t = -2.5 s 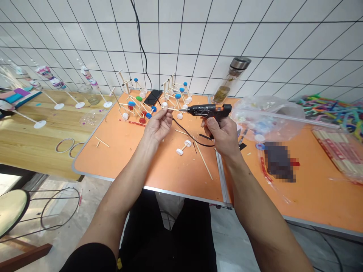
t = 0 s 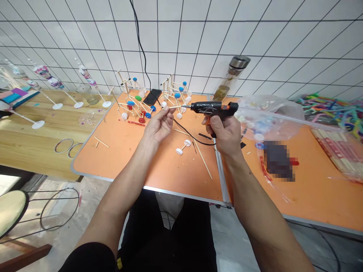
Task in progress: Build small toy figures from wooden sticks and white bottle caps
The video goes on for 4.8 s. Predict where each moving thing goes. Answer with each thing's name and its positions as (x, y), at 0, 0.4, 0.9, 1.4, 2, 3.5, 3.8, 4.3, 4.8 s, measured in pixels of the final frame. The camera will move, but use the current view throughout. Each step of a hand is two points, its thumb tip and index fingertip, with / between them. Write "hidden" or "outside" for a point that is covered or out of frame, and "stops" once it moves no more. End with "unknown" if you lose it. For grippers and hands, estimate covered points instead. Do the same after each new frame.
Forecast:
black hot glue gun: (214, 110) (214, 110) (215, 109) (215, 109) (215, 109) (214, 110) (215, 110) (216, 110) (210, 122)
right hand: (213, 116)/(205, 122) (212, 116)/(205, 123) (213, 116)/(205, 122) (213, 116)/(206, 123) (213, 116)/(207, 125) (213, 117)/(207, 125) (214, 116)/(206, 123) (207, 116)/(214, 117) (205, 128)/(208, 127)

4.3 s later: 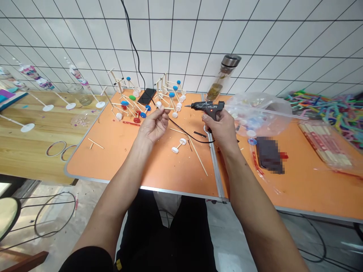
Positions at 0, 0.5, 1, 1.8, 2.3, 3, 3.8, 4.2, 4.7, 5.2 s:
black hot glue gun: (209, 108) (204, 120) (200, 125) (197, 125) stops
wooden stick: (166, 109) (168, 110) (173, 114) (192, 136) (202, 121) (210, 112) (204, 113) (202, 114) stops
short stick with two white bottle caps: (179, 146) (179, 146) (179, 146) (179, 146) (179, 146) (184, 140) (190, 130) stops
left hand: (163, 109)/(165, 107) (164, 109)/(165, 108) (171, 112)/(171, 113) (194, 130)/(187, 132) (184, 135)/(182, 135) unknown
right hand: (200, 114)/(207, 115) (199, 126)/(202, 125) (205, 126)/(207, 126) (189, 134)/(194, 130) (197, 124)/(201, 116) (203, 112)/(210, 115) (199, 112)/(203, 118) (198, 113)/(200, 117) stops

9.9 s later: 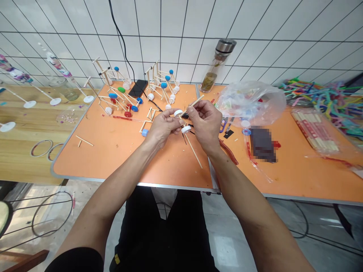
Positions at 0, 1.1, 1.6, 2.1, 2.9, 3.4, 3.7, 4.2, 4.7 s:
wooden stick: (192, 106) (192, 106) (192, 106) (192, 106) (192, 106) (192, 106) (192, 106) (190, 104) (175, 98)
short stick with two white bottle caps: (182, 121) (182, 121) (182, 121) (182, 121) (182, 121) (182, 121) (182, 121) (181, 120) (173, 114)
left hand: (191, 122)/(180, 113) (190, 122)/(180, 113) (191, 122)/(180, 112) (190, 122)/(180, 112) (191, 122)/(180, 112) (191, 122)/(180, 113) (190, 122)/(180, 113) (189, 120)/(178, 111) (180, 110)/(168, 107)
right hand: (187, 104)/(191, 111) (187, 104)/(191, 111) (187, 105)/(191, 111) (187, 104)/(190, 111) (187, 104)/(191, 111) (187, 103)/(191, 111) (187, 104)/(190, 111) (187, 104)/(189, 106) (172, 120)/(177, 113)

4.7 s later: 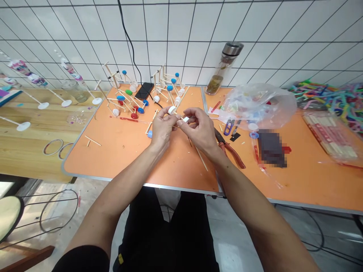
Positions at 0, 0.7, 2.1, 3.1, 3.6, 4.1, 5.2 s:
wooden stick: (181, 100) (183, 96) (192, 103) (194, 102) (191, 104) (187, 106) (186, 101)
short stick with two white bottle caps: (179, 116) (183, 112) (188, 116) (187, 117) (186, 119) (182, 120) (176, 114)
left hand: (186, 112)/(174, 109) (188, 115)/(177, 106) (187, 119)/(184, 110) (189, 121)/(186, 118) (185, 119)/(182, 119) (182, 119)/(181, 119) (180, 112)/(175, 114)
right hand: (178, 122)/(183, 115) (182, 116)/(188, 112) (185, 116)/(186, 116) (188, 117)/(188, 121) (187, 119)/(185, 122) (184, 122)/(182, 123) (181, 116)/(185, 113)

